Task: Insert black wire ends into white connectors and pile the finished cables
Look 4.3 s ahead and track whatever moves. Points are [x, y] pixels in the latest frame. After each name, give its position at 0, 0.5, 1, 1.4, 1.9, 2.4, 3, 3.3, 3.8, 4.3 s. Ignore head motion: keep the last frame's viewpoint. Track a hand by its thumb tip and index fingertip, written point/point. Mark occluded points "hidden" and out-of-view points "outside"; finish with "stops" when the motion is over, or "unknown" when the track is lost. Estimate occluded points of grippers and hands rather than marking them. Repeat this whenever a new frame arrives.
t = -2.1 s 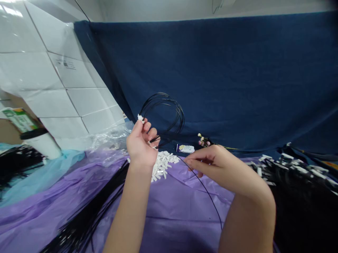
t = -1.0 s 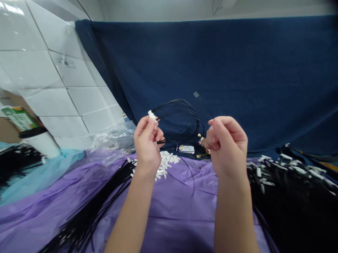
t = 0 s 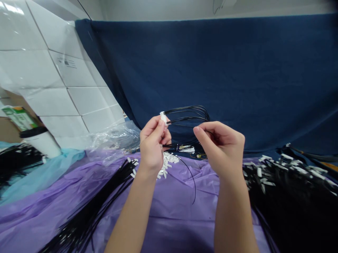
black wire cable with white connectors: [198, 114] [201, 118] [202, 122] [203, 123] [202, 122] [203, 122] [182, 109] [169, 105] [185, 109] [202, 121]
left hand: [166, 119]/[169, 124] [171, 121]/[175, 124] [184, 126]/[187, 130] [182, 125]/[185, 129] [180, 124]/[184, 129] [181, 124]/[183, 128] [153, 117]/[151, 126] [136, 117]/[136, 128] [157, 116]/[152, 127] [177, 122]/[178, 128]
right hand: [197, 130]/[196, 135] [197, 132]/[195, 137] [196, 134]/[191, 138] [193, 133]/[189, 138] [192, 132]/[188, 137] [192, 132]/[188, 137] [192, 141]/[186, 149] [175, 145]/[176, 144] [273, 116]/[248, 118] [186, 135]/[187, 149]

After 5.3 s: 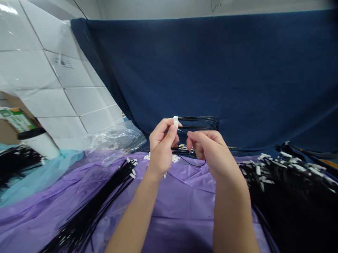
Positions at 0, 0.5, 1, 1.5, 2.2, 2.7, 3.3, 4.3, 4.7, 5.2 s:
black wire cable with white connectors: [206, 122] [208, 122] [210, 125] [210, 123] [206, 121] [209, 124] [209, 118] [203, 117] stops
left hand: [177, 123]/[181, 127] [176, 123]/[181, 127] [178, 125]/[184, 126] [175, 122]/[180, 125] [173, 120]/[177, 122] [174, 121]/[178, 124] [176, 121]/[178, 127] [169, 120]/[171, 125] [170, 122]/[168, 130] [166, 124]/[169, 128]
right hand: [187, 133]/[191, 152] [189, 133]/[196, 151] [190, 132]/[199, 151] [188, 129]/[189, 144] [182, 127]/[183, 140] [180, 132]/[187, 147] [182, 128]/[181, 128] [185, 136]/[184, 137] [195, 135]/[207, 119] [202, 158]/[194, 140]

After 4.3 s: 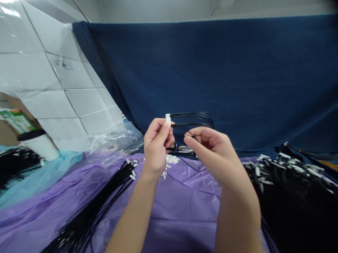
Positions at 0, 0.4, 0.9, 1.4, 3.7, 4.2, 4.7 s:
black wire cable with white connectors: [203, 119] [200, 120] [201, 119] [195, 137] hidden hidden hidden
black wire cable with white connectors: hidden hidden hidden hidden [110, 169] [85, 167] [143, 148]
left hand: [170, 121]/[171, 127] [171, 123]/[169, 131] [166, 126]/[169, 129] [149, 119]/[152, 123] [118, 149]/[116, 162] [120, 150]/[131, 172] [130, 124]/[137, 125]
right hand: [185, 137]/[184, 138] [195, 137]/[207, 121] [202, 159]/[194, 142] [198, 154]/[205, 158] unknown

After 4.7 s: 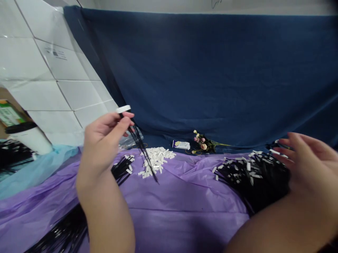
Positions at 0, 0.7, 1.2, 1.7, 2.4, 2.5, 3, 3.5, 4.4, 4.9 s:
black wire cable with white connectors: [140, 142] [149, 138] [146, 135] [144, 140] [137, 143] [139, 145] [144, 148] [141, 146] [163, 167] [173, 167]
small white plastic connector: hidden hidden hidden hidden hidden hidden [159, 141] [165, 138] [185, 131] [188, 129]
left hand: [127, 117]/[134, 119] [129, 111]/[143, 116] [118, 108]/[136, 115] [118, 108]/[132, 116] [115, 103]/[133, 122] [115, 104]/[133, 122] [120, 105]/[140, 122] [112, 104]/[133, 121] [178, 134]/[156, 142] [173, 130]/[178, 135]

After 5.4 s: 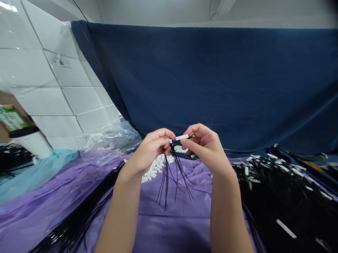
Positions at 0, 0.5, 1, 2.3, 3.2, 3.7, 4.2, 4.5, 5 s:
black wire cable with white connectors: [173, 165] [172, 169] [168, 171] [165, 166] [165, 169] [166, 169] [164, 171] stops
small white plastic connector: [182, 138] [175, 133] [171, 131] [168, 127] [167, 127] [169, 128] [170, 130] [170, 134] [171, 135]
left hand: [171, 139]/[175, 140] [173, 132]/[172, 139] [171, 130]/[170, 137] [166, 128]/[167, 133] [166, 126]/[166, 133] [167, 127]/[168, 134] [171, 129]/[169, 138] [172, 134]/[169, 141] [174, 135]/[170, 142]
right hand: [181, 140]/[186, 137] [174, 146]/[178, 141] [170, 154]/[170, 157] [224, 117]/[218, 121] [190, 134]/[192, 142] [191, 133]/[193, 142] [189, 135]/[189, 142] [188, 135]/[184, 138] [186, 136]/[183, 141]

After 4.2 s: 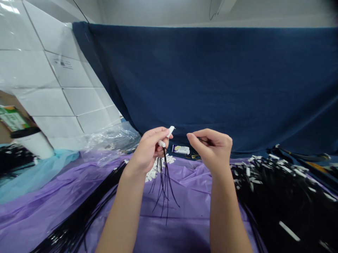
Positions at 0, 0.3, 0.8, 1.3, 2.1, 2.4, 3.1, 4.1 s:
small white plastic connector: [171, 131] [171, 134] [172, 136] [161, 126] [166, 127] stops
left hand: [171, 130]/[170, 139] [172, 134]/[169, 141] [175, 136]/[171, 143] [164, 127]/[165, 131] [169, 130]/[168, 135] stops
right hand: [189, 135]/[190, 142] [188, 135]/[185, 139] [187, 137]/[184, 141] [186, 139]/[184, 141] [177, 144]/[176, 149] [174, 145]/[172, 148] [177, 141]/[176, 142] [224, 121]/[224, 118]

